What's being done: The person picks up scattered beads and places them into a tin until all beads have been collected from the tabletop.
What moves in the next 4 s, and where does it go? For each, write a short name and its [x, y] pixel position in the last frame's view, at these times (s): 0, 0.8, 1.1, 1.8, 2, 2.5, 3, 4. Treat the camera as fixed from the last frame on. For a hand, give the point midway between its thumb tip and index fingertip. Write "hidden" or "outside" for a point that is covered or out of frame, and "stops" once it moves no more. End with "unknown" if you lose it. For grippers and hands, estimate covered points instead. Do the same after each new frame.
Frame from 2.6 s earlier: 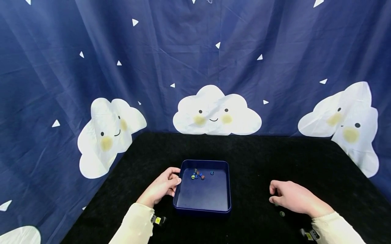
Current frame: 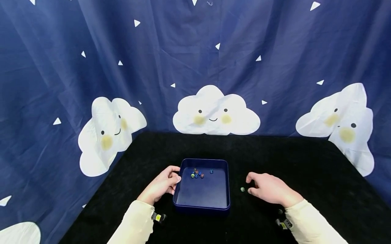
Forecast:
green glass bead: [243, 189] [227, 181] [189, 171] stops
dark yellow-green glass bead: [280, 211] [280, 211] [280, 211] [280, 211] [278, 208] [273, 201] [268, 194] [237, 182]
right hand: [247, 188] [227, 183] [234, 181] [270, 199] [275, 209] [282, 209] [267, 197] [236, 185]

